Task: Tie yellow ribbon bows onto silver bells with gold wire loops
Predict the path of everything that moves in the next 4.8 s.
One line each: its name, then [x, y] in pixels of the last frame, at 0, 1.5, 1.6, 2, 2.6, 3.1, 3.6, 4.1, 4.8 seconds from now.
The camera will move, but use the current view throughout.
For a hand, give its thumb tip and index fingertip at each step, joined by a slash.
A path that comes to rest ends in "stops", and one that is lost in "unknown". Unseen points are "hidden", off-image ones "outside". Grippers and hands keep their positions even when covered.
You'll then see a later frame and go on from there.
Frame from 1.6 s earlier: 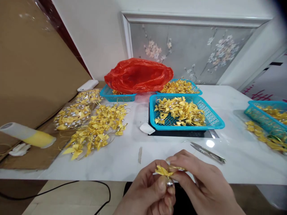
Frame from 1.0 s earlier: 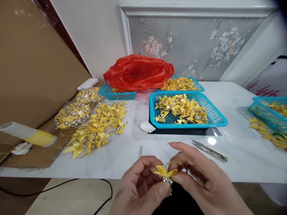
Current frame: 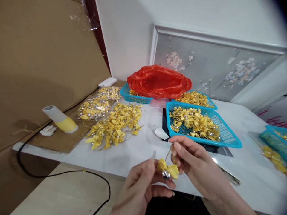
yellow ribbon bow with silver bell: hidden hidden hidden [125, 118] [107, 145] [138, 160] [143, 158] [146, 157] [148, 157]
right hand: [174, 143]/[170, 143] [130, 114]/[131, 116] [128, 114]/[130, 115] [122, 109]/[125, 111] [116, 121]/[117, 129] [153, 143]/[145, 146] [153, 152]/[153, 154] [151, 148]/[151, 151] [147, 153]/[154, 161]

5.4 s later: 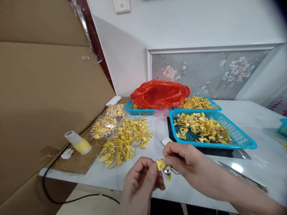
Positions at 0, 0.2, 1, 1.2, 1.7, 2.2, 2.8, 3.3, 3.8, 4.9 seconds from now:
yellow ribbon bow with silver bell: [165, 168] [163, 165] [164, 175] [164, 174] [160, 166] [164, 169] [166, 166] [168, 166] [162, 166] [148, 172]
left hand: [161, 163]/[159, 173] [163, 168]/[160, 179] [158, 165]/[154, 161] [163, 163]/[157, 162] [166, 173]/[155, 162] [172, 170]/[162, 168] [170, 174]/[159, 161] [173, 171]/[159, 155] [166, 169]/[153, 155] [152, 174]/[142, 159]
right hand: [162, 157]/[170, 168] [164, 155]/[169, 165] [163, 163]/[168, 174] [163, 163]/[168, 175] [163, 158]/[166, 169] [160, 157]/[164, 170] [160, 151]/[167, 163] [163, 152]/[169, 163] [157, 152]/[164, 164] [149, 148]/[149, 150]

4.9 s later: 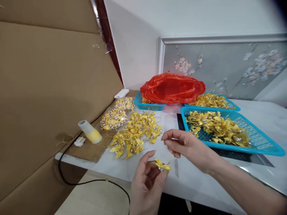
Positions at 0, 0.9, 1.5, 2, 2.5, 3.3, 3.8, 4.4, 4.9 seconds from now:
yellow ribbon bow with silver bell: [161, 166] [159, 169] [154, 157] [171, 148] [170, 149] [156, 147] hidden hidden hidden
left hand: [166, 168]/[155, 152] [157, 164]/[157, 166] [149, 163]/[150, 166] [157, 165]/[161, 167] [169, 162]/[157, 148] [152, 165]/[151, 160] unknown
right hand: [163, 142]/[162, 144] [155, 160]/[159, 165] [152, 141]/[151, 143] [166, 135]/[166, 130] [162, 135]/[160, 131] [157, 136]/[158, 134] [145, 147]/[145, 140] [128, 144]/[126, 150] [126, 125]/[130, 128]

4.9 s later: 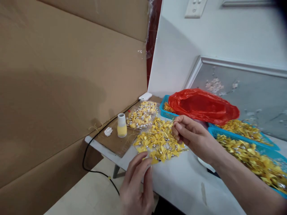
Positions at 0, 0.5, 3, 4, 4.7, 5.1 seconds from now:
yellow ribbon bow with silver bell: [175, 137] [203, 169] outside [249, 201] outside hidden
left hand: [148, 171]/[154, 160] [197, 172]/[194, 160] outside/[280, 188] [243, 191]/[231, 181] outside/[222, 204] unknown
right hand: [174, 124]/[175, 128] [205, 160]/[195, 146] [276, 187]/[276, 201] [249, 182]/[244, 194] outside unknown

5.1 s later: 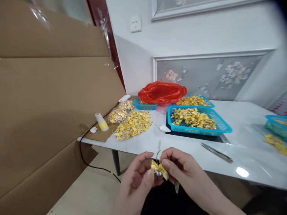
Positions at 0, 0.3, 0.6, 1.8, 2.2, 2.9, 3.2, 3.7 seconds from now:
yellow ribbon bow with silver bell: [159, 171] [171, 186] [167, 182] [152, 187] [152, 191] [154, 193] [155, 197] [154, 187]
left hand: [153, 166]/[155, 156] [160, 170]/[163, 163] [166, 170]/[164, 175] [151, 188]/[147, 167] [145, 181]/[144, 173] [155, 199]/[152, 190] [158, 204]/[148, 189] [154, 196]/[150, 176]
right hand: [160, 156]/[162, 168] [175, 170]/[174, 179] [176, 168]/[167, 170] [156, 182]/[154, 181] [156, 185]/[153, 189] [157, 183]/[156, 191] [156, 184]/[159, 198] [156, 175]/[159, 191]

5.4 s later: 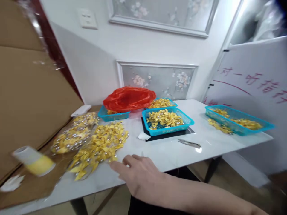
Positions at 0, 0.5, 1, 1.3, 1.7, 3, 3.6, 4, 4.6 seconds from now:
metal thread snips: [190, 143] [190, 143] [188, 138] [194, 133] [201, 136] [203, 134] [203, 134] [203, 134] hidden
thin gold thread: hidden hidden hidden hidden hidden [174, 155] [175, 155] [177, 153] [199, 155]
small white flat piece: [143, 136] [143, 136] [143, 136] [143, 136] [143, 136] [142, 135] [143, 134] [143, 134] [158, 125]
right hand: [126, 176]/[113, 166] [197, 149]/[194, 148] [190, 141]/[189, 138] [199, 135]/[196, 137] [202, 137]/[200, 138] [178, 134]/[178, 139] [181, 136]/[181, 138] [182, 126]/[185, 135] [202, 112]/[196, 116]

